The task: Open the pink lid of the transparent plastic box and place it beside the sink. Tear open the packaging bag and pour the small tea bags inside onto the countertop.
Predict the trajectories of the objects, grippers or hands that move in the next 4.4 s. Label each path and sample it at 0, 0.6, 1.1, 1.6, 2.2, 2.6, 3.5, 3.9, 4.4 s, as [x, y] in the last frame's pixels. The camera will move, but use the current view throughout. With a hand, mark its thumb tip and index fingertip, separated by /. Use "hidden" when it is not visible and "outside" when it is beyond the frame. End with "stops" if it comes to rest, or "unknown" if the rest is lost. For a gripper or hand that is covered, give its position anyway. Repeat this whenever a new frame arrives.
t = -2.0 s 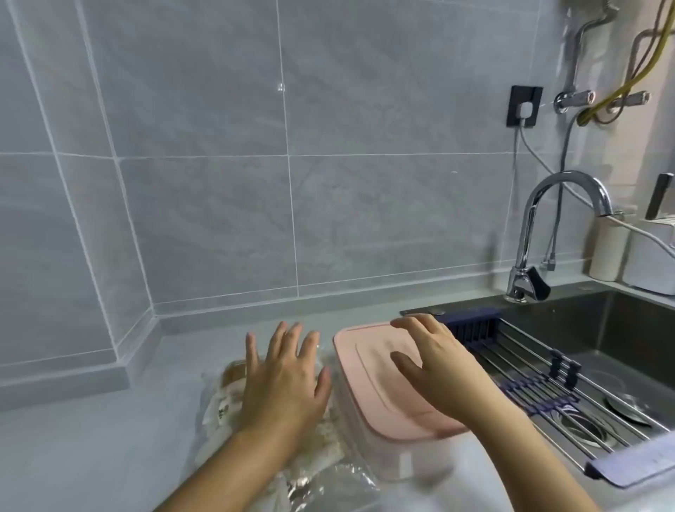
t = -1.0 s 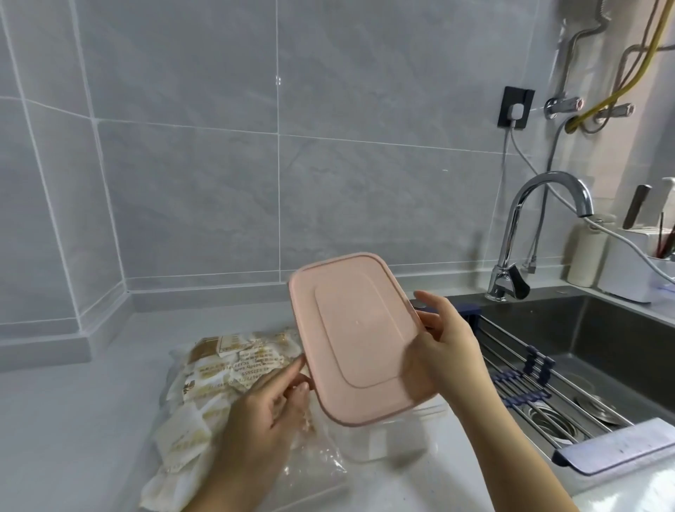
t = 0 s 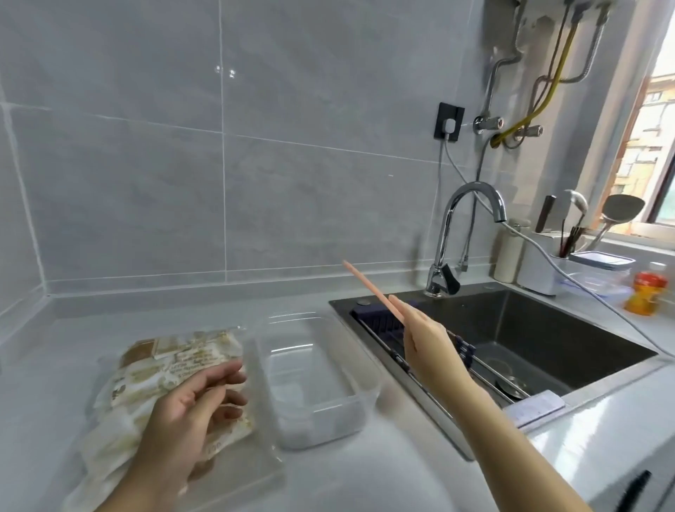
pink plastic lid: [378, 293] [385, 354] [380, 366] stops
clear printed packaging bag: [179, 412] [179, 412] [179, 412] [179, 412] [159, 398] [160, 391] stops
left hand: [222, 391]/[243, 369] [219, 394]/[244, 381] [207, 388]/[222, 386] [172, 493]/[202, 424] [155, 463]/[150, 479] [144, 454]/[143, 470] [154, 460]/[152, 471] [161, 462]/[160, 471] [162, 466]/[156, 473]
right hand: [415, 324]/[387, 288] [374, 397]/[364, 362] [377, 345]/[360, 323] [254, 429]/[249, 435] [245, 459]/[225, 491] [191, 432]/[187, 449] [179, 442]/[184, 447] [203, 446]/[190, 456] [216, 449]/[201, 458]

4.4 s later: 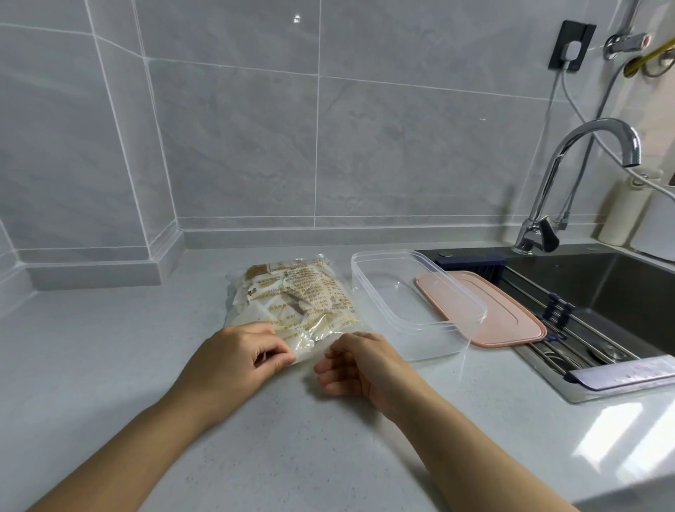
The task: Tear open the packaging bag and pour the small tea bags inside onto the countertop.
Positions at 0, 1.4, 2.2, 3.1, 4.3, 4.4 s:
clear printed packaging bag: [293, 302] [297, 302] [296, 308] [286, 319] [289, 233] [294, 232]
pile of tea bags: [293, 301] [293, 301] [293, 301] [284, 320] [285, 237] [292, 271]
left hand: [296, 358]/[291, 363] [304, 352]/[302, 363] [279, 355]/[271, 359] [231, 328]/[264, 285] [265, 267]/[254, 234] [263, 272]/[247, 233]
right hand: [332, 354]/[324, 359] [330, 354]/[325, 362] [335, 353]/[328, 363] [345, 357]/[339, 302] [323, 268]/[337, 245] [321, 276]/[340, 250]

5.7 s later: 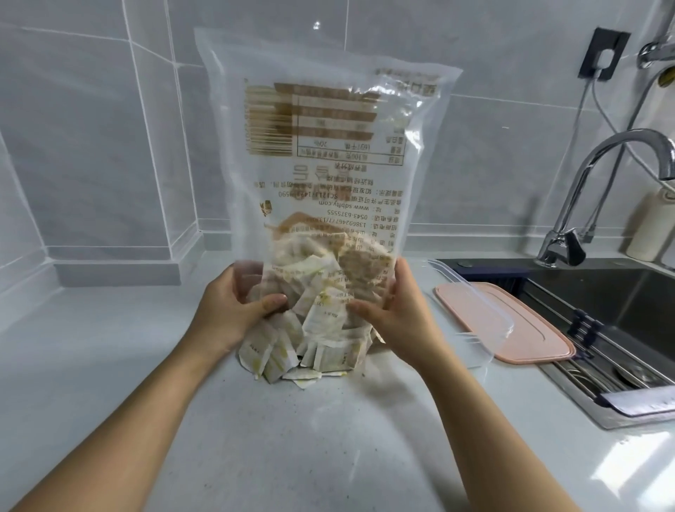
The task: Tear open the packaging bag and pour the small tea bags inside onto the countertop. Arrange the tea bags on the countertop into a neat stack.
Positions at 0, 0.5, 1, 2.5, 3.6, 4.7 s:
clear printed packaging bag: [325, 195] [337, 158] [341, 154] [380, 407] outside hidden
pile of tea bags: [314, 308] [315, 376] stops
left hand: [291, 301]/[274, 271] [293, 279]/[278, 245] [280, 251]/[272, 241] [296, 286]/[303, 279] outside [351, 348]/[346, 348]
right hand: [351, 307]/[364, 269] [360, 278]/[384, 238] [370, 263]/[382, 238] [474, 241]/[462, 242] [592, 443]/[565, 433] [397, 355]/[386, 357]

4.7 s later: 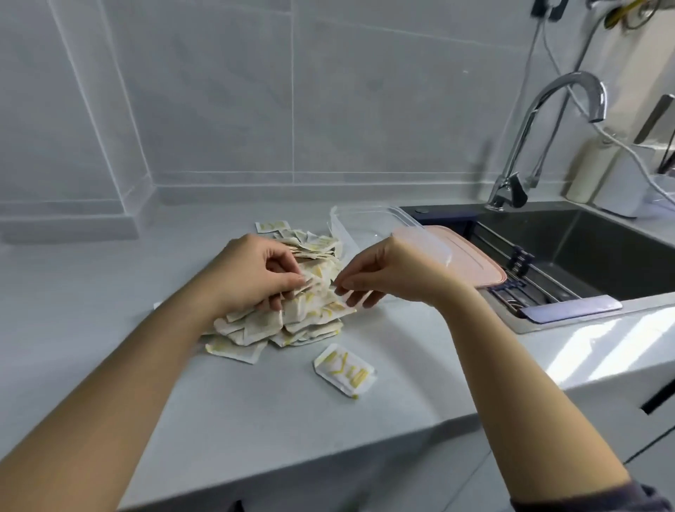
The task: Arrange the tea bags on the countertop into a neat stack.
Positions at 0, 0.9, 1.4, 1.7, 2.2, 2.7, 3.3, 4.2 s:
single white and yellow tea bag: [345, 371] [345, 371] [345, 371] [345, 371] [344, 364] [306, 262] [264, 231] hidden
small stack of tea bags: hidden hidden hidden hidden hidden [273, 261] [244, 230] [268, 230]
left hand: [305, 281]/[300, 280] [259, 259]/[258, 247] [264, 263]/[257, 260] [288, 282]/[281, 266] [299, 307]/[301, 276] [278, 265]/[281, 259] [235, 228]/[240, 225] [233, 238]/[227, 240]
right hand: [347, 284]/[337, 287] [286, 268]/[277, 261] [277, 300]/[273, 264] [310, 336]/[291, 279] [330, 368]/[327, 326] [311, 264]/[309, 258] [265, 227]/[276, 234] [315, 217]/[307, 216]

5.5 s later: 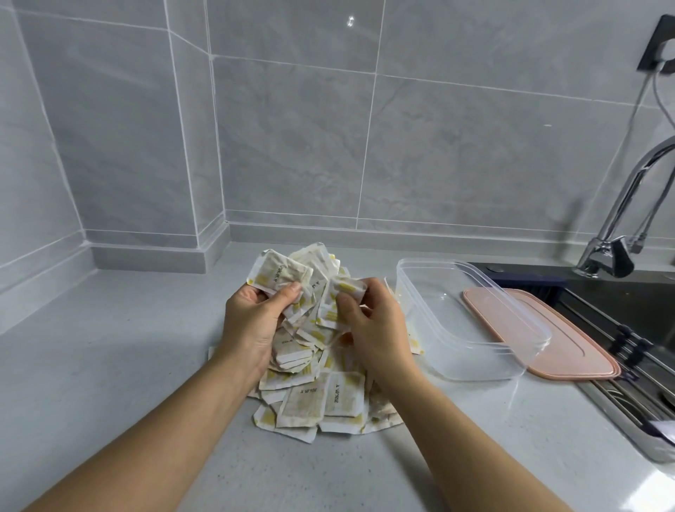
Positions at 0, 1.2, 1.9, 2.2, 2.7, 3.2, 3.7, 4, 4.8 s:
small stack of tea bags: [309, 285] [317, 287] [319, 286] [329, 288] [331, 290] [334, 292] [336, 311] [338, 311] [332, 310]
left hand: [302, 287]/[295, 282] [302, 287]/[299, 285] [296, 285]/[301, 278] [314, 297]/[318, 276] [306, 291]/[313, 283] [318, 294]/[322, 287] [314, 301]/[308, 323] [327, 320]/[322, 324] [324, 314]/[320, 310]
right hand: [343, 294]/[344, 297] [349, 286]/[350, 288] [344, 288]/[342, 287] [345, 286]/[340, 285] [346, 286]/[341, 286] [344, 287]/[342, 286] [331, 313]/[348, 298] [336, 323]/[343, 300] [342, 317]/[342, 315]

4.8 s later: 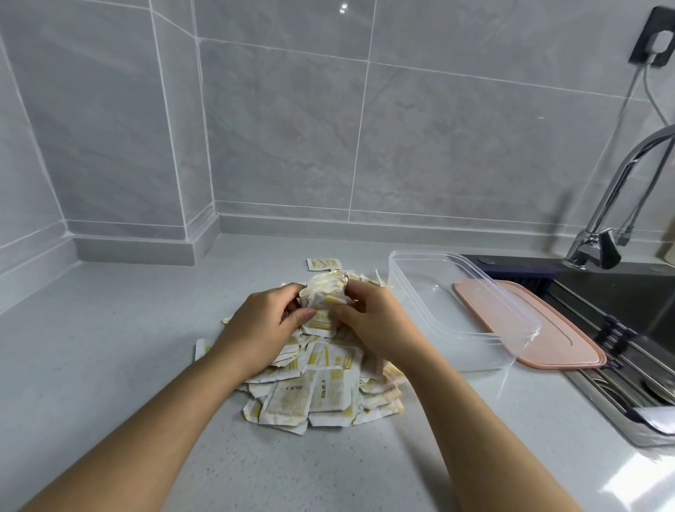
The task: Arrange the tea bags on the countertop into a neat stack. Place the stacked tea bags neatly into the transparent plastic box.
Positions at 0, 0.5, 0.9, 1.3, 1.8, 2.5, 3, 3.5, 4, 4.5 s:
small stack of tea bags: [324, 302] [325, 302] [328, 294] [385, 237] [417, 279] [411, 292] [406, 293] [406, 293] hidden hidden
handful of tea bags: hidden hidden hidden hidden hidden hidden hidden hidden [317, 301] [328, 277]
left hand: [315, 306]/[311, 302] [313, 301]/[319, 275] [315, 297]/[315, 301] [302, 293]/[313, 294] [306, 308]/[318, 307] [308, 309]/[318, 311] [303, 299]/[303, 293] [315, 319]/[270, 308] [292, 283]/[300, 275] [304, 270]/[308, 256]
right hand: [334, 309]/[334, 307] [333, 306]/[326, 299] [331, 304]/[338, 300] [387, 245]/[387, 236] [416, 269]/[428, 281] [422, 302]/[412, 282] [408, 262]/[398, 238] [342, 398]/[325, 314] [357, 293]/[355, 288] [362, 274]/[358, 278]

